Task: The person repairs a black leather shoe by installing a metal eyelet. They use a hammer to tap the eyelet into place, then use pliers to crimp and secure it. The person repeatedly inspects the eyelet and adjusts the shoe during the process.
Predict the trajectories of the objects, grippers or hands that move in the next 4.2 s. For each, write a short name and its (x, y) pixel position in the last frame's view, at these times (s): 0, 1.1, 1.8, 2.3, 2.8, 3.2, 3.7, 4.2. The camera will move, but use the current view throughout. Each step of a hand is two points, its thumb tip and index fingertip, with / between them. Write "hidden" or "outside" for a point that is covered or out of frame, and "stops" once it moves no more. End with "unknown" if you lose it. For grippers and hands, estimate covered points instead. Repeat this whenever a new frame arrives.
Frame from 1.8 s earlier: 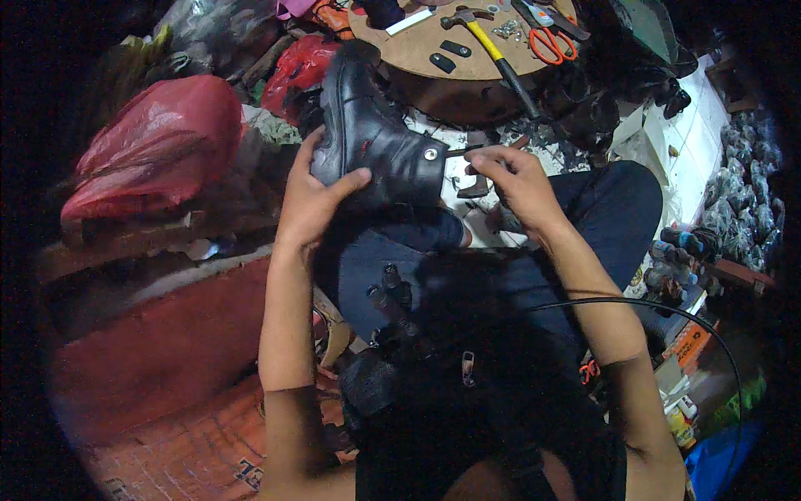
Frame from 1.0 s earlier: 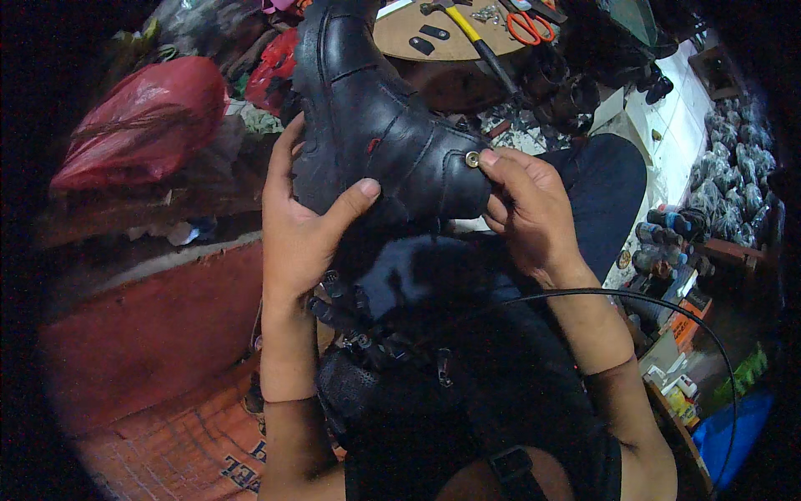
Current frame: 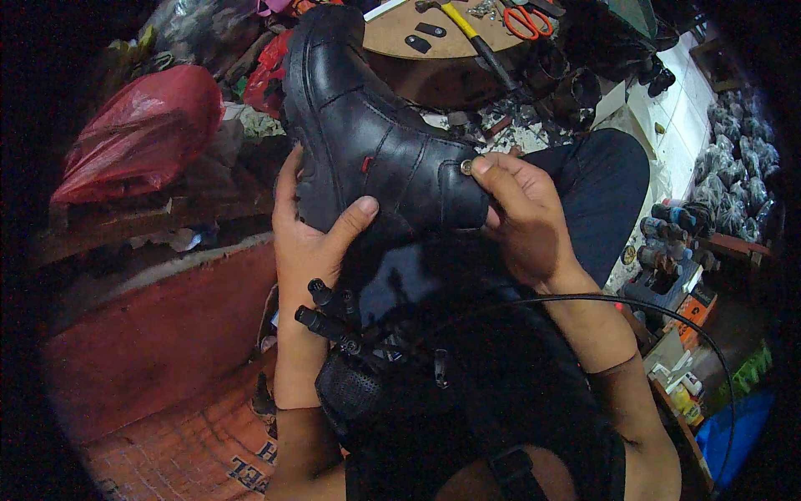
black leather boot: (368, 145) (362, 149) (376, 158) (398, 173) (398, 175) (349, 158) (343, 156) (380, 146)
small metal punch rod: hidden hidden hidden hidden hidden (528, 173) (535, 165) (545, 148)
left hand: (375, 201)/(311, 150) (376, 208)/(299, 159) (383, 209)/(330, 162) (391, 215)/(365, 174) (389, 214)/(364, 177) (333, 197)/(311, 171) (324, 196)/(309, 174) (372, 179)/(338, 154)
right hand: (474, 164)/(460, 179) (477, 160)/(462, 179) (477, 156)/(461, 184) (478, 151)/(466, 185) (489, 144)/(468, 183) (556, 136)/(508, 119) (561, 128)/(532, 112) (572, 114)/(555, 107)

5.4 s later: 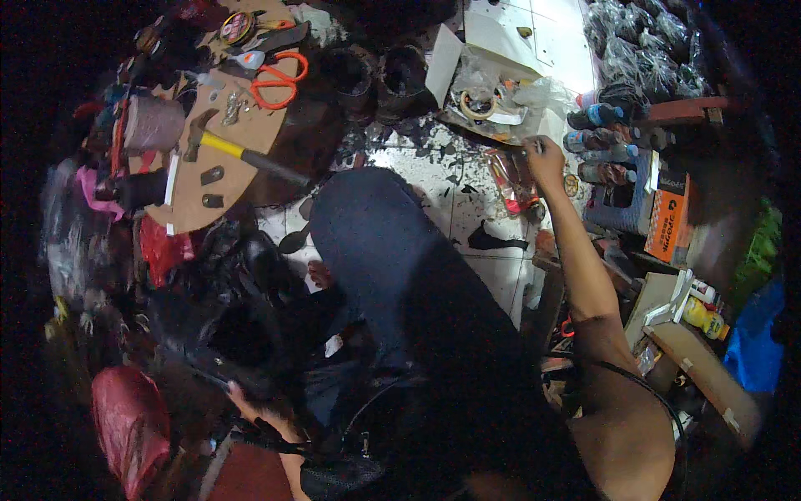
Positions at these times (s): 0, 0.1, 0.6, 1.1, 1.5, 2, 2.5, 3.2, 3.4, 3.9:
black leather boot: (219, 336) (211, 343) (200, 344) (211, 331) (223, 327) (202, 351) stops
small metal punch rod: (539, 147) (517, 127) (504, 128) (486, 130) (491, 151) hidden hidden hidden hidden hidden
roll of masking tape: (477, 103) (477, 103) (477, 103) (477, 103) (477, 103) (471, 104) (519, 104) (492, 111) hidden hidden
white paper slip: hidden (502, 112) (502, 112) (502, 112) (502, 112) (502, 112) (502, 112) (502, 112) (502, 112) (483, 120)
left hand: (230, 382)/(239, 357) (224, 384)/(234, 358) (213, 383)/(218, 366) (218, 374)/(222, 356) (223, 380)/(225, 361) (213, 398)/(210, 384) (202, 396)/(205, 383) (203, 395)/(207, 382) stops
right hand: (525, 141)/(528, 140) (505, 129)/(510, 123) (455, 115)/(459, 112) (483, 127)/(486, 127) (499, 138)/(497, 147) (474, 99)/(495, 95) (527, 105)/(532, 111) (506, 125)/(507, 123) (508, 120)/(511, 110) (488, 131)/(510, 118)

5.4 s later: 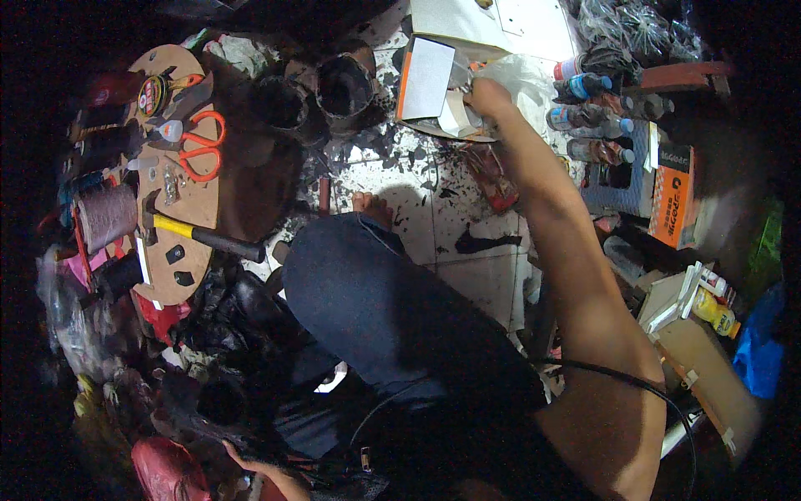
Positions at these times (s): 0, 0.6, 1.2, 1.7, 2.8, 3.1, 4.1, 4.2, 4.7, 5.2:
roll of masking tape: hidden hidden (437, 93) (437, 93) (437, 93) (451, 91) (494, 87) (497, 86) (487, 89) hidden
white and orange cardboard box: (463, 88) (463, 88) (460, 92) (467, 90) (441, 83) stops
clear plastic bag: (516, 75) (508, 86) (494, 117) (494, 117) (453, 70) (472, 71) (510, 73) (514, 71) (509, 72) (518, 80)
white paper slip: (452, 115) (452, 115) (452, 115) (452, 115) (452, 115) (452, 115) (462, 119) (468, 114) (452, 124) (452, 124)
right hand: (467, 96)/(474, 94) (460, 134)/(488, 116) (451, 81)/(464, 74) (466, 70)/(469, 58) (457, 125)/(475, 107) (424, 83)/(434, 60) (481, 91)/(502, 89) (490, 91)/(515, 83) (496, 85)/(527, 71) (488, 89)/(479, 81)

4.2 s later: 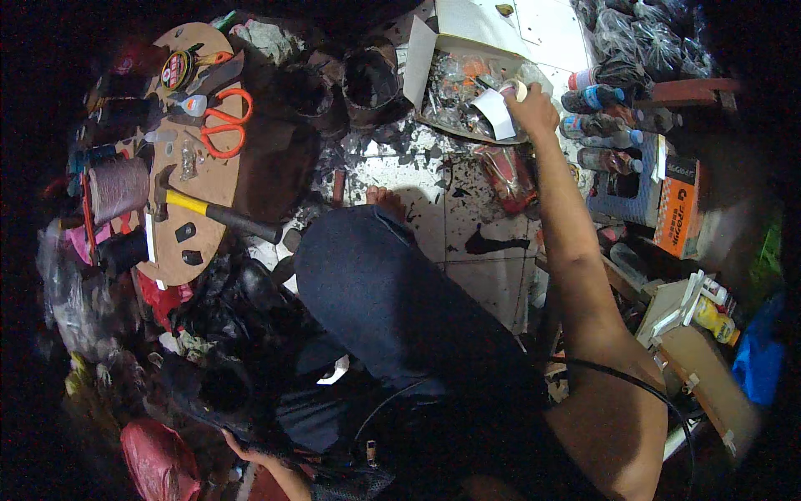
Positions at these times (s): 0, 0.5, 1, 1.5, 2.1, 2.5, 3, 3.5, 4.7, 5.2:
black leather boot: (213, 393) (212, 396) (211, 393) (216, 393) (216, 393) (217, 398) (236, 400) (243, 453) (252, 463) (271, 464)
small metal punch rod: hidden hidden hidden hidden (477, 69) (489, 71) (418, 174) (266, 443) hidden (239, 464)
clear plastic bag: (532, 78) (526, 78) (535, 87) (542, 95) hidden hidden hidden hidden hidden hidden
white paper slip: (493, 113) (477, 121) (477, 121) (477, 121) (477, 121) (477, 121) hidden hidden hidden hidden
left hand: (226, 435)/(227, 415) (224, 436)/(225, 416) (225, 436)/(226, 416) (226, 433)/(224, 417) (225, 434)/(225, 414) (228, 433)/(230, 412) (252, 436)/(243, 410) (281, 468)/(251, 448) (293, 477)/(260, 451) (277, 484)/(271, 426)
right hand: (508, 96)/(531, 90) (514, 91)/(544, 79) (505, 95)/(496, 86) (475, 78)/(479, 77) (478, 70)/(476, 76) (484, 75)/(496, 70) (313, 380)/(312, 363) (263, 448)/(276, 446) (256, 456)/(281, 458) (242, 469)/(262, 465)

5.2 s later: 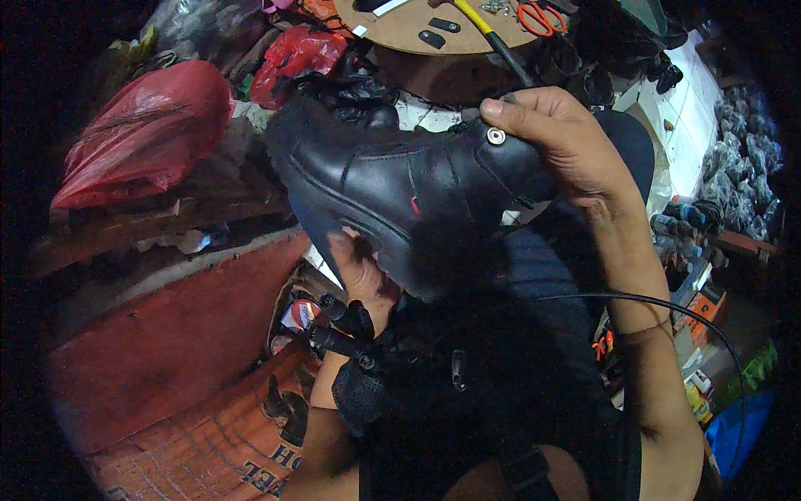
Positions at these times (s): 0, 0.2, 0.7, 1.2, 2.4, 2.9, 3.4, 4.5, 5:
black leather boot: (403, 185) (405, 194) (399, 211) (394, 211) (396, 167) (367, 176) (367, 176) (372, 175) (364, 167)
small metal punch rod: (509, 99) (510, 103) (511, 111) (515, 112) (509, 121) (506, 130) (512, 130) hidden (516, 125)
left hand: (331, 237)/(370, 190) (356, 240)/(383, 198) (359, 251)/(374, 216) (362, 249)/(371, 220) (363, 195)/(384, 166) unknown
right hand: (486, 109)/(483, 139) (486, 115)/(486, 143) (486, 127)/(489, 153) (489, 128)/(487, 152) (478, 142)/(475, 144) (481, 151)/(472, 147) (474, 156)/(467, 139) (500, 188)/(496, 184) (479, 148)/(474, 144)

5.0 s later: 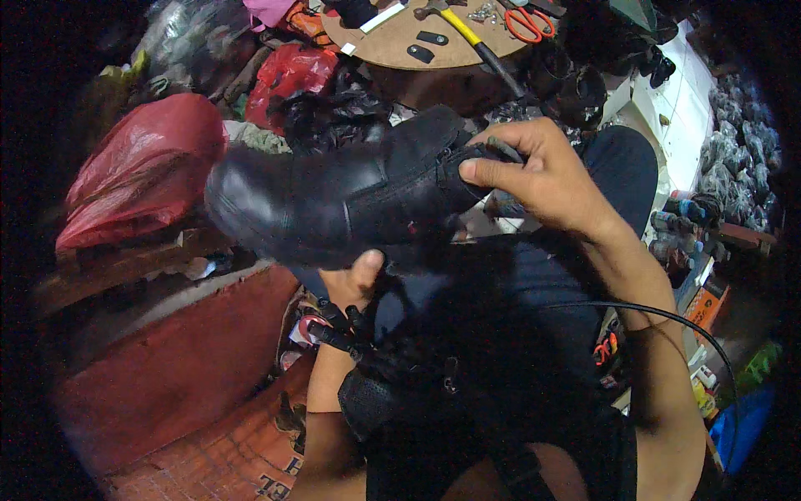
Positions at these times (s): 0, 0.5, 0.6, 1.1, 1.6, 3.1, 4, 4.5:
black leather boot: (357, 200) (376, 205) (378, 206) (377, 210) (379, 213) (404, 156) (435, 135) (435, 134)
small metal punch rod: (504, 149) (492, 126) (493, 124) hidden hidden hidden hidden hidden
right hand: (468, 176)/(464, 169) (465, 141)/(461, 167) (464, 140)/(463, 167) (457, 139)/(470, 170) (457, 141)/(463, 167) (449, 144)/(461, 144) (487, 115)/(489, 113) (472, 119)/(475, 115)

